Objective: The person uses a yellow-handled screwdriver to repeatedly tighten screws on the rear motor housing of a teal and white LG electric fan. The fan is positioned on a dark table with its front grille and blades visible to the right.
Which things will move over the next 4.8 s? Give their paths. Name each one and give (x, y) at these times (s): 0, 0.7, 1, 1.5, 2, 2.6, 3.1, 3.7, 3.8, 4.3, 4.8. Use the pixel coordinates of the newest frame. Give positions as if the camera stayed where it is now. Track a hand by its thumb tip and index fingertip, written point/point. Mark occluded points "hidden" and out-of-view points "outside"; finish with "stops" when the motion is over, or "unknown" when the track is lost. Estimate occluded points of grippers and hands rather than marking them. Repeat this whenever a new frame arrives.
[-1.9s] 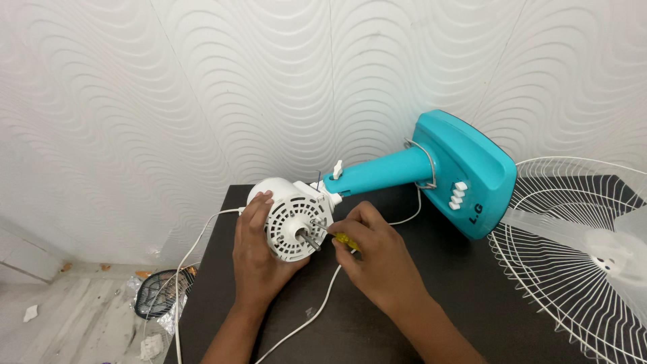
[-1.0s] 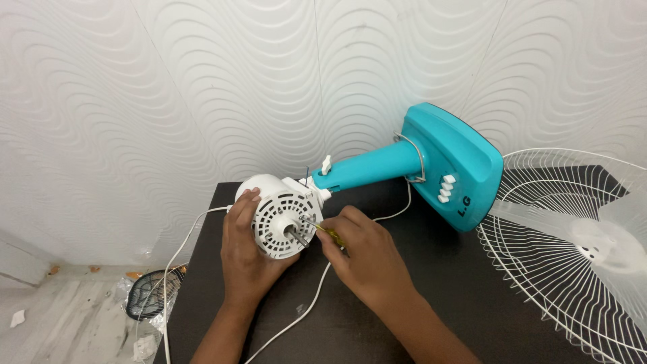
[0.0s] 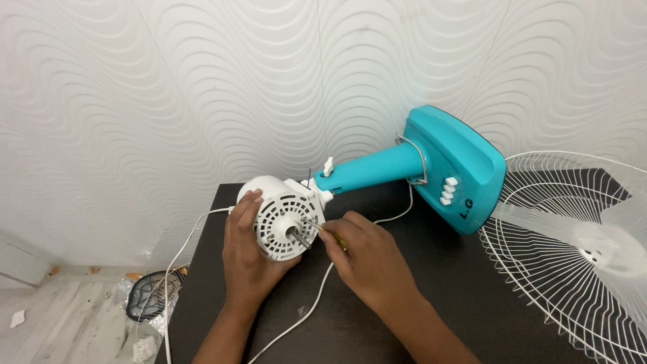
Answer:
yellow-handled screwdriver: (333, 236) (336, 222) (312, 227) (315, 233) (315, 233) (333, 222) (344, 225) (338, 226) (336, 226) (331, 227) (329, 239)
left hand: (307, 245)/(263, 198) (303, 244)/(263, 198) (303, 246)/(263, 199) (304, 244)/(263, 198) (306, 243)/(263, 197) (304, 244)/(264, 197) (307, 246)/(265, 195) (307, 245)/(264, 195) (306, 244)/(265, 196) (305, 243)/(264, 196) (276, 267)/(294, 208)
right hand: (321, 238)/(324, 229) (312, 237)/(316, 215) (303, 230)/(308, 219) (308, 232)/(313, 217) (306, 231)/(310, 215) (325, 239)/(329, 216) (341, 229)/(340, 222) (335, 237)/(329, 223) (328, 237)/(326, 223) (326, 237)/(325, 217) (334, 240)/(338, 239)

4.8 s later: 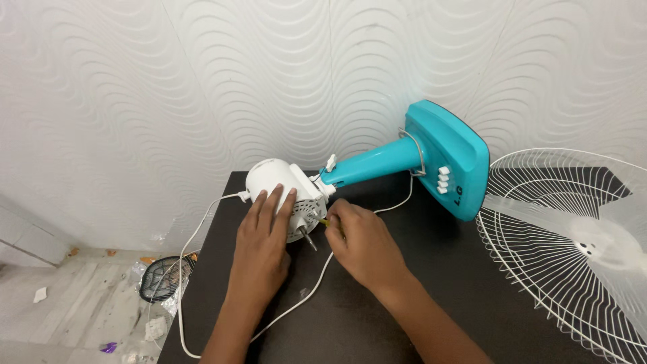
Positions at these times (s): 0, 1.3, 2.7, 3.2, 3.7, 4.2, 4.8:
yellow-handled screwdriver: (325, 221) (342, 232) (335, 232) stops
left hand: (275, 248)/(293, 193) (332, 224)/(345, 216) (320, 225)/(331, 218) (318, 223)/(334, 217) (321, 226)/(333, 219) stops
right hand: (329, 222)/(333, 222) (354, 244)/(354, 230) (343, 250)/(344, 230) (342, 247)/(341, 233) (343, 245)/(346, 232) (345, 250)/(344, 240) (344, 251)/(344, 240)

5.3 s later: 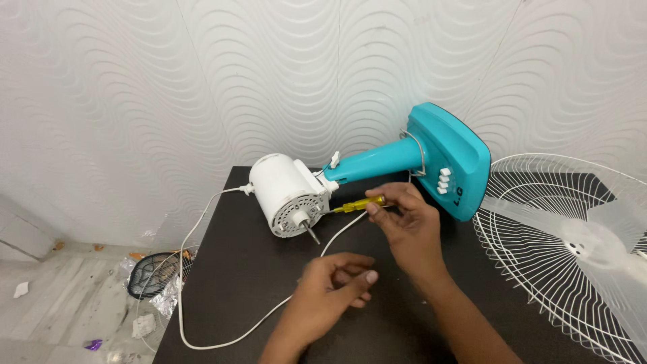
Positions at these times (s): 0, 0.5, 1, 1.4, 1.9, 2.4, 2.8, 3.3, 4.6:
yellow-handled screwdriver: (353, 206) (332, 185) (319, 178) (321, 178) (321, 180) (323, 180) (326, 173) (339, 191) (333, 196)
left hand: (366, 266)/(368, 258) (331, 254)/(294, 181) (331, 244)/(295, 180) (325, 242)/(295, 180) (326, 240)/(296, 180) (325, 239)/(296, 180) (325, 238)/(296, 180) (316, 240)/(296, 180) (308, 241)/(310, 239)
right hand: (370, 206)/(370, 194) (339, 184)/(338, 163) (328, 170)/(313, 146) (325, 166)/(315, 146) (325, 175)/(315, 153) (330, 167)/(321, 147) (328, 160)/(320, 139) (320, 214)/(323, 198) (314, 209)/(321, 200)

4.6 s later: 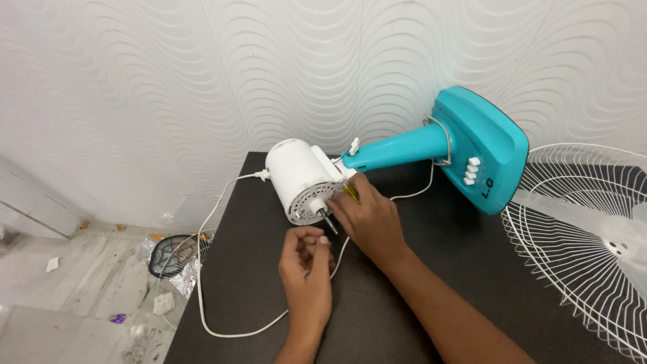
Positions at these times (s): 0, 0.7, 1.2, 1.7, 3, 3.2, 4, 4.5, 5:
yellow-handled screwdriver: (350, 191) (347, 189) (347, 189) (355, 186) (366, 182) (362, 203) (349, 217) (352, 221) (351, 223)
left hand: (323, 237)/(325, 235) (330, 218)/(337, 230) (326, 215)/(332, 228) (326, 213)/(334, 227) (327, 222)/(332, 240) (313, 228)/(298, 225) (339, 223)/(317, 177) (329, 219)/(316, 175) (328, 219)/(316, 175)
right hand: (329, 204)/(337, 195) (332, 204)/(333, 194) (325, 200)/(333, 193) (330, 202)/(337, 190) (362, 190)/(359, 160) (360, 193)/(359, 175) (363, 227)/(356, 220) (365, 225)/(359, 229) (363, 225)/(355, 235)

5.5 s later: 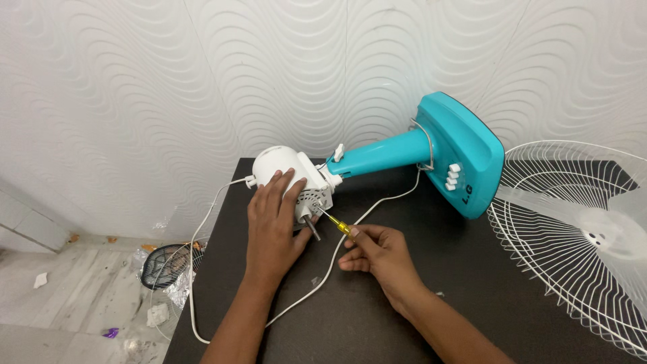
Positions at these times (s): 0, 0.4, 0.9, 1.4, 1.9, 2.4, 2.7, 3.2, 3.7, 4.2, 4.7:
yellow-handled screwdriver: (340, 225) (338, 222) (348, 203) (327, 181) (317, 175) (326, 174) (324, 178) (327, 176) (322, 175) (331, 177) (335, 231)
right hand: (352, 227)/(344, 236) (351, 224)/(344, 222) (342, 209)/(345, 197) (322, 181)/(325, 170) (310, 172)/(313, 164) (320, 173)/(325, 168) (317, 175)/(322, 170) (321, 172)/(325, 170) (317, 171)/(320, 170) (322, 175)/(329, 174) (348, 235)/(347, 222)

